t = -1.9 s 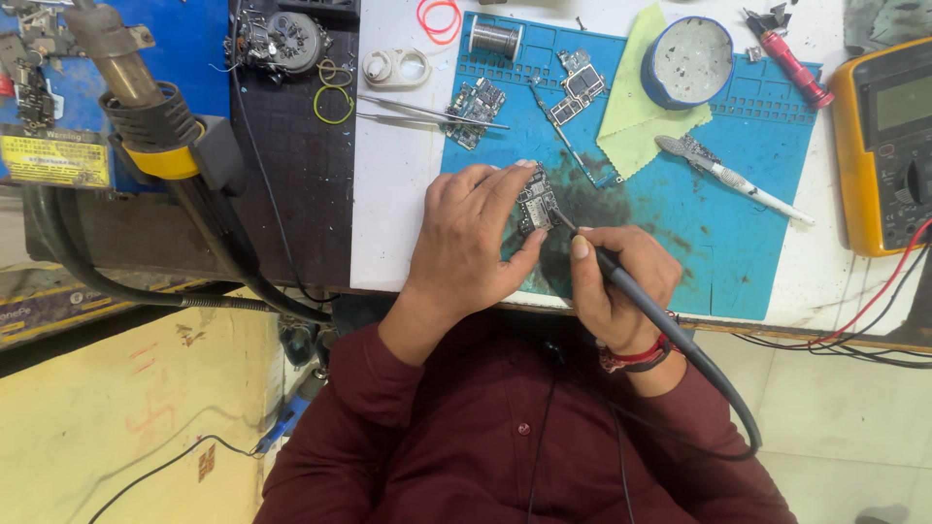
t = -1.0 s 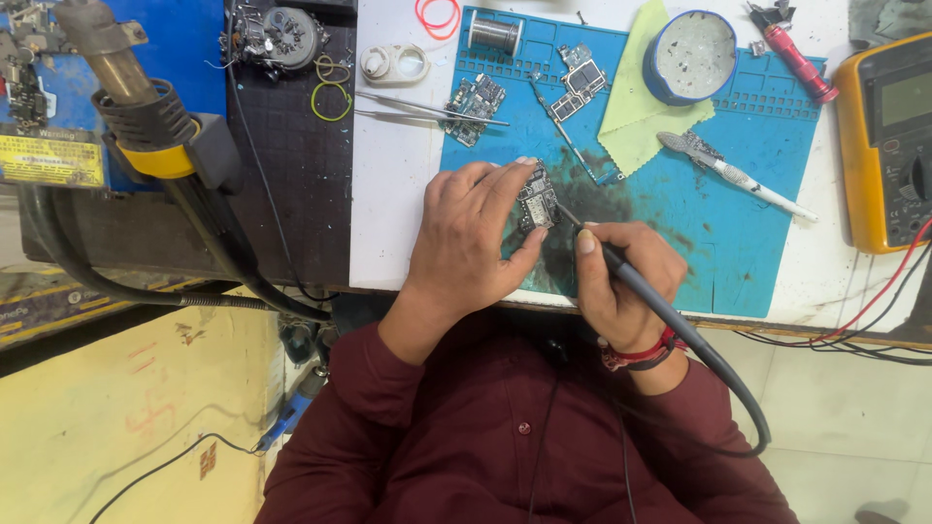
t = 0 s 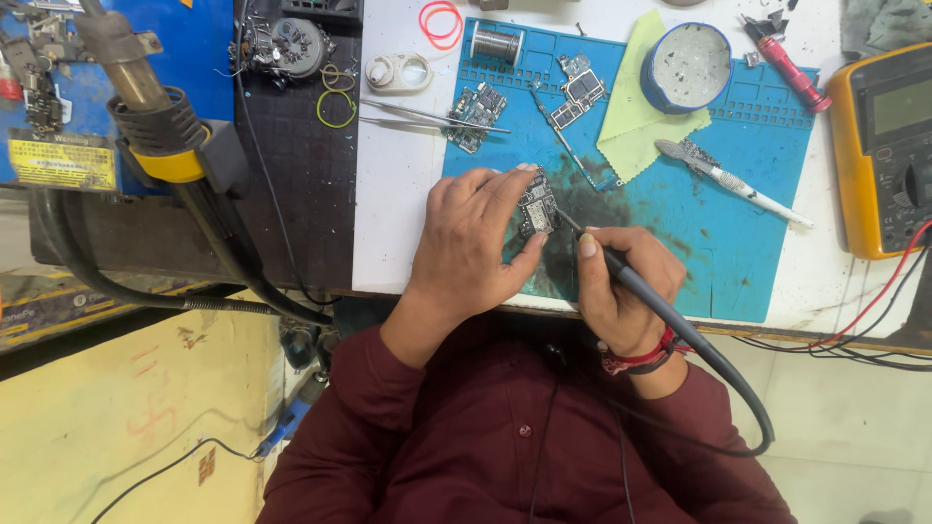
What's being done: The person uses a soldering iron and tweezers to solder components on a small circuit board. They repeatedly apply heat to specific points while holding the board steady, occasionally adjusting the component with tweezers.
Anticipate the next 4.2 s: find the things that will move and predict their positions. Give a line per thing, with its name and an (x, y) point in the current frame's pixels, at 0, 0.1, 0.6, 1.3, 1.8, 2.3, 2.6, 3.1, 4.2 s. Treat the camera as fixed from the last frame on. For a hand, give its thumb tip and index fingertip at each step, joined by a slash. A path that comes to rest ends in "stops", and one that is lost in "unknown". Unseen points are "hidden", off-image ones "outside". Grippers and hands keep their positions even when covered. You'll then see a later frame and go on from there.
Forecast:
soldering iron with grey handle: (633, 281) (631, 279) (661, 274) (653, 276) (644, 270) (641, 272) (641, 272) (642, 269) (663, 254)
small circuit board: (537, 202) (537, 203) (544, 205) (544, 190) (543, 188) (543, 187) (544, 186) (544, 185) (537, 182)
left hand: (538, 239)/(529, 167) (538, 238)/(529, 168) (529, 236)/(546, 167) (532, 228)/(529, 177) (530, 226)/(530, 179) (531, 225)/(532, 180) (530, 226)/(532, 182) (531, 224)/(533, 180) (568, 405)/(589, 386)
right hand: (588, 234)/(593, 234) (587, 233)/(592, 234) (614, 233)/(617, 225) (597, 237)/(603, 234) (581, 235)/(589, 230) (580, 235)/(588, 230) (580, 235)/(588, 231) (579, 234)/(587, 228) (606, 215)/(613, 209)

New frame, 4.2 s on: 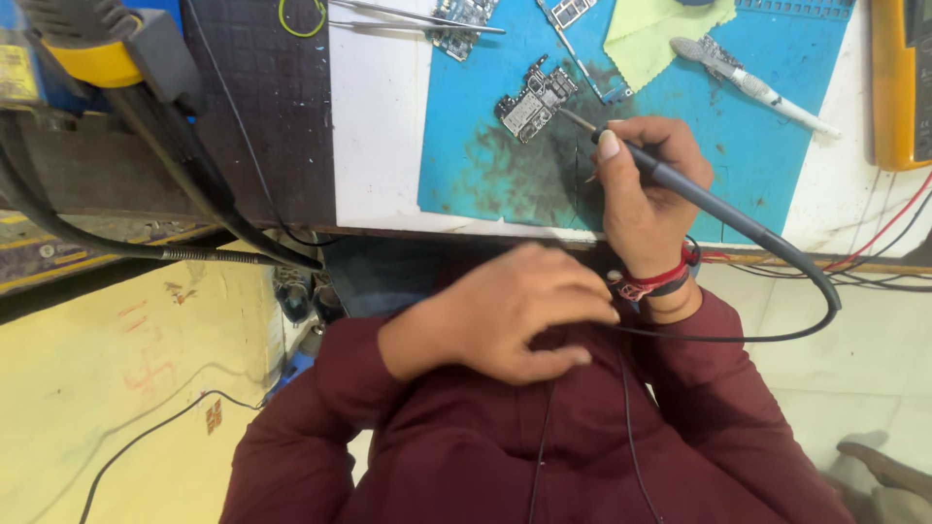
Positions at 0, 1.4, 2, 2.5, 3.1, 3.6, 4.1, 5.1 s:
soldering iron with grey handle: (671, 179) (646, 194) stops
left hand: (570, 339)/(592, 319) (524, 219)/(522, 199) (518, 144)/(518, 111) stops
right hand: (610, 139)/(618, 132) (583, 153)/(593, 148) (584, 156)/(592, 151) stops

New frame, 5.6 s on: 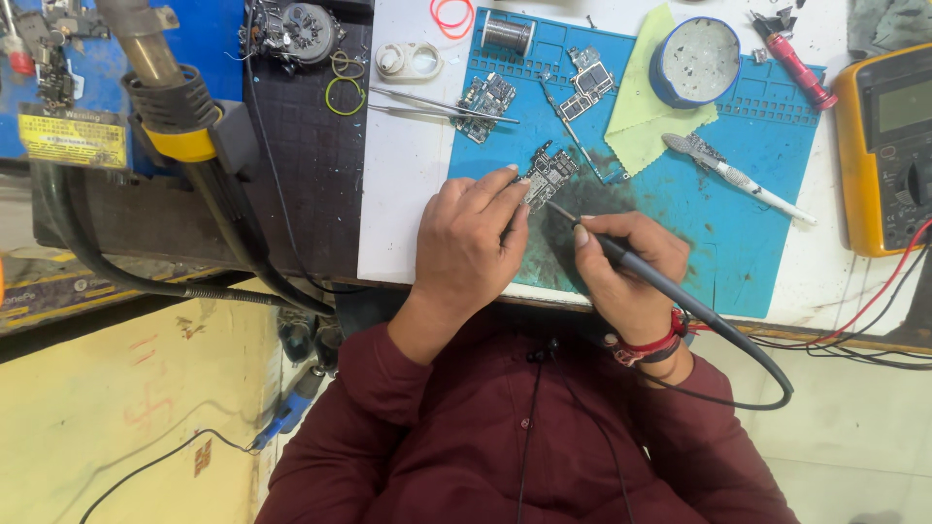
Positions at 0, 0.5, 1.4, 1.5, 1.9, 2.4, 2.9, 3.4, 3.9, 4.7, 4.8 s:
soldering iron with grey handle: (638, 265) (637, 266) (638, 261) (638, 260) (638, 261) (638, 261) (637, 254) (644, 261) (710, 103) (576, 231) (617, 237)
metal tweezers: (443, 109) (443, 109) (443, 109) (443, 109) (443, 109) (443, 109) (443, 109) (427, 98) (434, 173) (352, 222) (371, 204)
round blue tin of paste: (695, 63) (695, 63) (695, 63) (695, 63) (695, 63) (695, 63) (695, 63) (695, 63) (690, 61) (428, 165) (428, 165)
left hand: (524, 211)/(527, 182) (523, 211)/(526, 183) (523, 210)/(526, 182) (523, 210)/(526, 182) (523, 210)/(526, 182) (523, 210)/(526, 182) (478, 177)/(485, 134) (421, 110)/(419, 93) (450, 180)/(452, 153) (397, 199)/(386, 181) (411, 186)/(401, 169)
right hand: (583, 229)/(590, 221) (582, 227)/(589, 219) (585, 223)/(593, 216) (585, 222)/(593, 215) (586, 222)/(594, 215) (585, 222)/(593, 215) (593, 218)/(604, 208) (609, 210)/(611, 188) (657, 94)/(736, 42) (523, 202)/(555, 152) (566, 213)/(598, 164)

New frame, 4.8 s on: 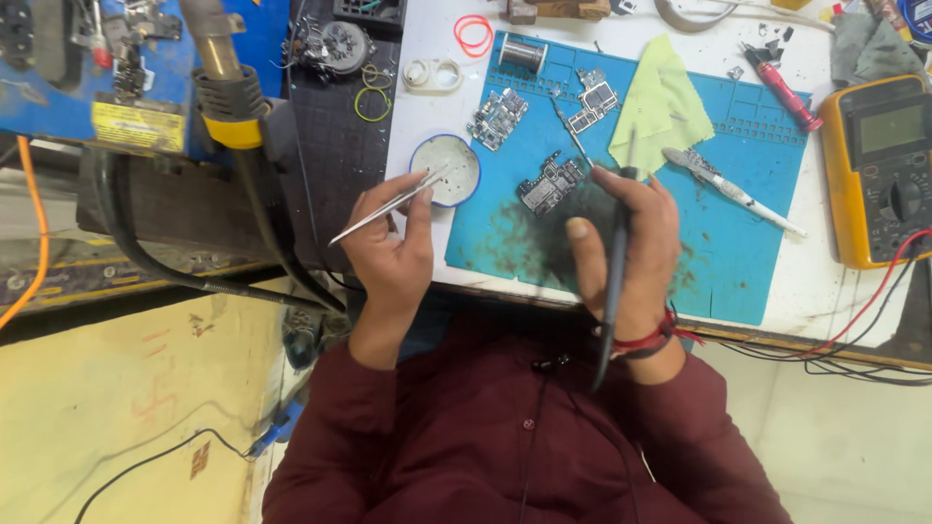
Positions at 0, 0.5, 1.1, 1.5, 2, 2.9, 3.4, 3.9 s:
soldering iron with grey handle: (619, 245) (620, 255) (623, 257) (623, 256) (630, 254) (633, 286) (628, 283) (626, 282)
metal tweezers: (389, 205) (402, 194) (382, 199) (404, 214) (408, 210) (502, 231) (502, 230) (490, 227)
left hand: (426, 192)/(417, 176) (440, 183)/(432, 170) (428, 181)/(422, 169) (448, 195)/(443, 182) (453, 201)/(448, 189) (535, 221)/(538, 205) (533, 223)/(535, 206) (526, 219)/(526, 207)
right hand: (572, 221)/(602, 176) (572, 233)/(607, 194) (591, 229)/(624, 190) (594, 231)/(627, 190) (603, 232)/(634, 189) (590, 241)/(601, 238) stops

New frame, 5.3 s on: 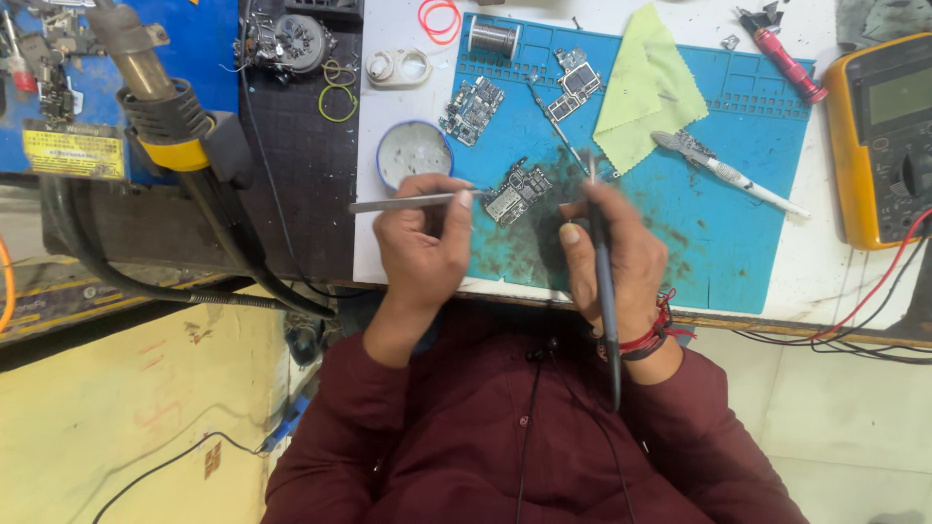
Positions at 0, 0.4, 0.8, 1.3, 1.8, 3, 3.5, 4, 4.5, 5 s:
soldering iron with grey handle: (601, 262) (620, 281) (610, 283) stops
metal tweezers: (415, 201) (450, 218) stops
left hand: (466, 194)/(462, 188) (493, 211)/(491, 204) stops
right hand: (571, 227)/(598, 188) (569, 241)/(580, 234) (559, 246)/(570, 238) stops

